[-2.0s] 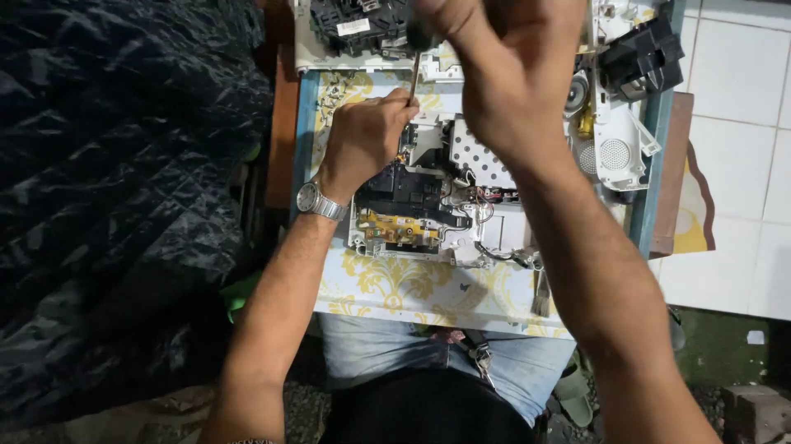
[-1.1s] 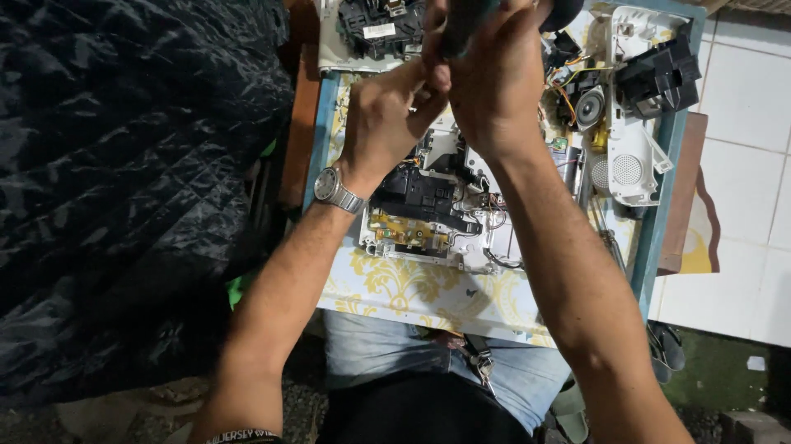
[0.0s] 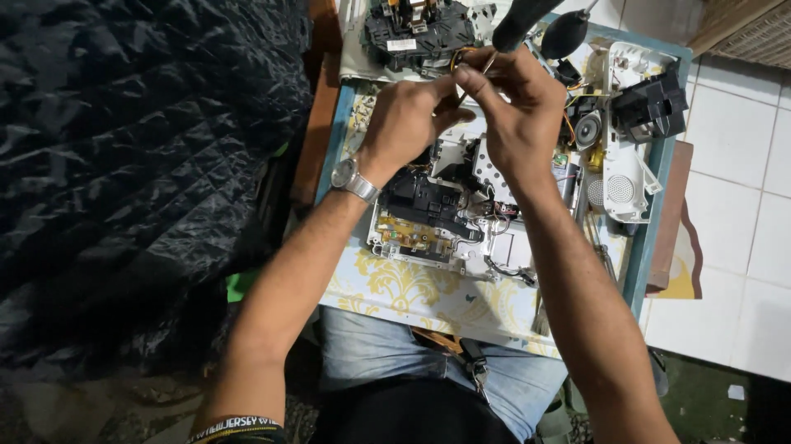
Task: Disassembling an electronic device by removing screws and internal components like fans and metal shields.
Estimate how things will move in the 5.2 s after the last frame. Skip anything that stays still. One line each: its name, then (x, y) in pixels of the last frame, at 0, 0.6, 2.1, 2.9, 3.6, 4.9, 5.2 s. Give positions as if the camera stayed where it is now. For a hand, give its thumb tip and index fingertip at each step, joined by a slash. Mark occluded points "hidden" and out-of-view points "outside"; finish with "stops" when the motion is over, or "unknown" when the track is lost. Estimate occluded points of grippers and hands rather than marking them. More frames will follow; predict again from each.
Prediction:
long screwdriver with teal handle: (497, 51) (557, 33) (609, 72) (610, 89) (576, 106) (518, 122) (512, 123)
left hand: (469, 110)/(466, 94) (416, 122)/(448, 110) (447, 136)/(438, 129) (402, 98)/(419, 99) (355, 111)/(356, 113) (460, 158)/(477, 150) (463, 160)/(478, 150)
right hand: (459, 80)/(466, 55) (515, 62)/(526, 11) (562, 90)/(583, 43) (562, 103)/(583, 55) (538, 117)/(556, 71) (489, 131)/(490, 120) (499, 122)/(527, 82)

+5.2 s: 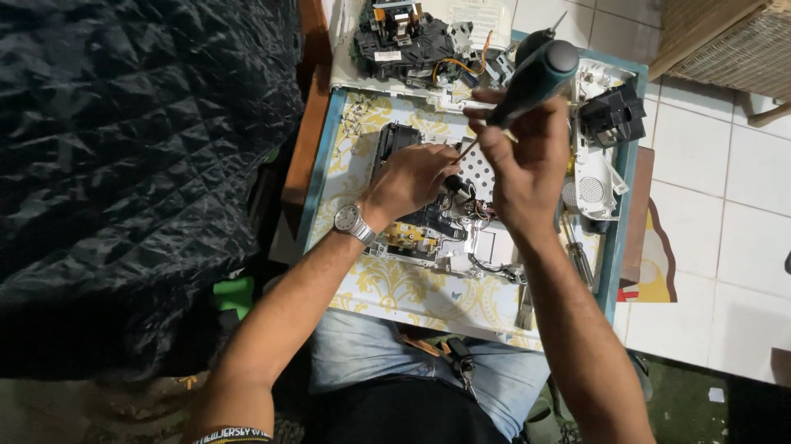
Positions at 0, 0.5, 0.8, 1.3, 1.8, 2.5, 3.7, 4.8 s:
long screwdriver with teal handle: (491, 125) (484, 118) (465, 128) (481, 128) (492, 109) (477, 122) (502, 141) (638, 170)
left hand: (448, 167)/(461, 157) (448, 161)/(448, 160) (454, 161)/(438, 176) (459, 152)/(459, 153) (456, 164)/(455, 168) (464, 159)/(457, 157) (440, 189)/(438, 179) (347, 146)/(344, 144)
right hand: (480, 123)/(503, 89) (514, 89)/(476, 94) (493, 110)/(455, 112) (520, 93)/(466, 107) (526, 100)/(475, 98) (458, 135)/(453, 113) (480, 146)/(473, 124) (606, 167)/(612, 146)

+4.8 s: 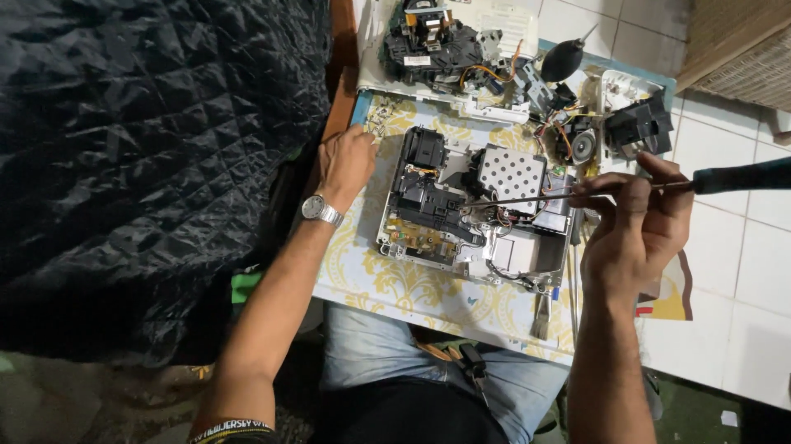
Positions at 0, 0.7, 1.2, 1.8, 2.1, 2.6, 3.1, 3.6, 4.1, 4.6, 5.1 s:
long screwdriver with teal handle: (674, 186) (644, 207) (650, 225) (669, 244) (663, 244) (662, 245) (660, 241) (674, 241) (673, 247) (632, 252) (624, 253)
black rectangular air filter: hidden hidden (421, 118) (552, 62) outside (537, 18) (517, 33) (512, 29) stops
left hand: (371, 145)/(369, 144) (409, 151)/(397, 161) (424, 130)/(410, 133) (527, 38)/(523, 45) outside (526, 4)/(515, 14) (510, 15)/(509, 12) (424, 117)/(418, 109) (442, 87)/(432, 81) (446, 162)/(410, 147) (447, 158)/(415, 143)
right hand: (641, 182)/(647, 160) (614, 205)/(616, 182) (621, 221)/(623, 201) (637, 243)/(641, 219) (634, 241)/(639, 216) (633, 245)/(636, 219) (630, 238)/(635, 214) (646, 237)/(648, 214) (641, 241)/(644, 220) (609, 249)/(610, 232) (600, 250)/(602, 234)

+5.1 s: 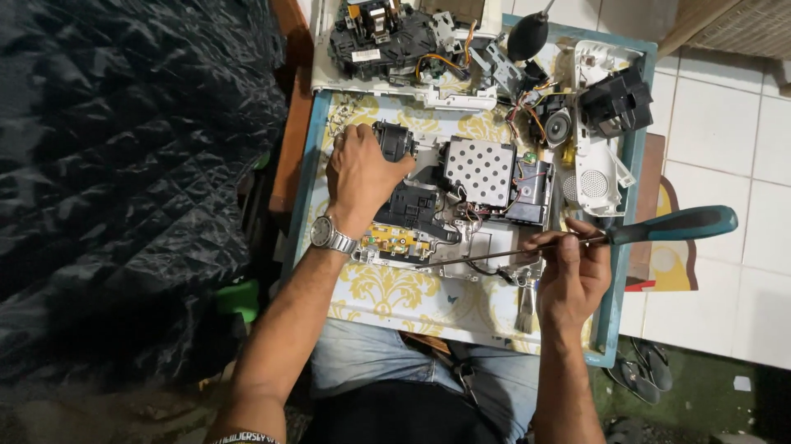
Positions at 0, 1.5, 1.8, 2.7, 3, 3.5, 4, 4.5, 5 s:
long screwdriver with teal handle: (597, 239) hidden hidden (577, 304) (474, 238) (483, 215) (496, 205) (478, 165) (478, 165)
left hand: (406, 156)/(372, 143) (425, 173)/(429, 178) (428, 173)/(438, 173) (375, 179)/(346, 145) (404, 183)/(359, 143) (393, 185)/(370, 144) (390, 196)/(370, 161) (395, 188)/(376, 161) (393, 193)/(374, 166)
right hand: (572, 238)/(573, 221) (615, 285)/(621, 259) (626, 285)/(634, 262) (682, 257)/(674, 262) (606, 234)/(608, 229) (567, 234)/(577, 231) (567, 226)/(574, 222) (571, 225)/(585, 215) (499, 184)/(541, 166)

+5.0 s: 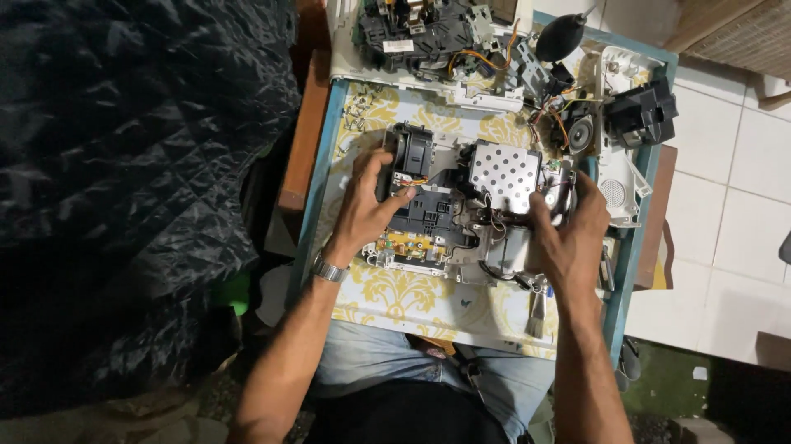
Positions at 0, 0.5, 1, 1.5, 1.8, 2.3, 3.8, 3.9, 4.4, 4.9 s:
open projector chassis with perforated shield: (472, 207) (491, 207) (517, 220) (524, 217) (510, 205) (479, 197) (476, 199) (474, 198) (471, 197) (478, 196)
left hand: (416, 190)/(395, 158) (422, 211)/(417, 179) (436, 268)/(434, 237) (437, 243)/(431, 217) (446, 210)/(432, 187) (410, 175)/(393, 145) (453, 174)/(462, 164) (452, 173)/(460, 160) (458, 156)/(451, 148) (446, 184)/(447, 162)
right hand: (532, 190)/(574, 173) (574, 207)/(596, 196) (597, 249)/(636, 227) (603, 234)/(630, 215) (599, 194)/(602, 192) (553, 157)/(559, 176) (549, 152)/(554, 166) (547, 152)/(553, 166) (538, 145)/(546, 162) (541, 146)/(558, 161)

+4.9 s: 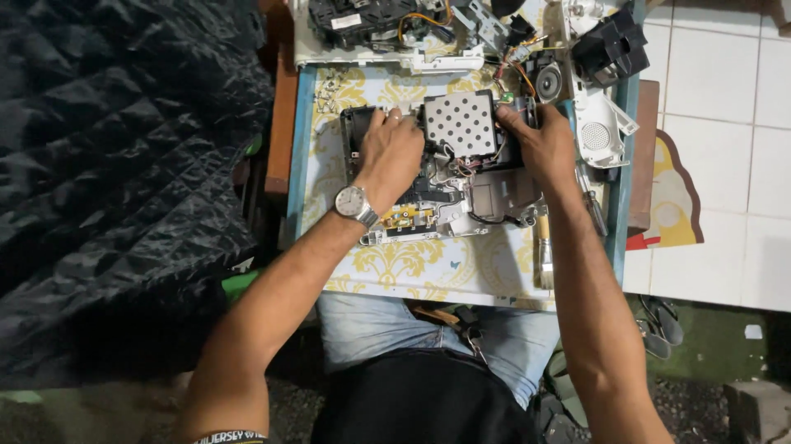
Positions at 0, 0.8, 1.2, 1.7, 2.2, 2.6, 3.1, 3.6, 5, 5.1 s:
long screwdriver with teal handle: hidden (564, 162) (576, 167) (753, 174) (490, 130) (477, 123) (469, 119) (456, 127) (419, 92) (413, 98)
left hand: (415, 162)/(413, 141) (392, 165)/(388, 157) (407, 238)/(408, 231) (434, 230)/(420, 192) (419, 182)/(432, 158) (434, 165)/(439, 153) (431, 167)/(437, 153) (432, 165)/(435, 150) (433, 149)/(430, 145) (430, 148)/(426, 145)
right hand: (498, 110)/(523, 124) (585, 178)/(590, 180) (579, 223)/(588, 220) outside/(733, 157) (542, 124)/(487, 114) (502, 114)/(469, 112) (495, 117)/(464, 107) (463, 88)/(443, 116) (407, 110)/(418, 99) (402, 112)/(405, 105)

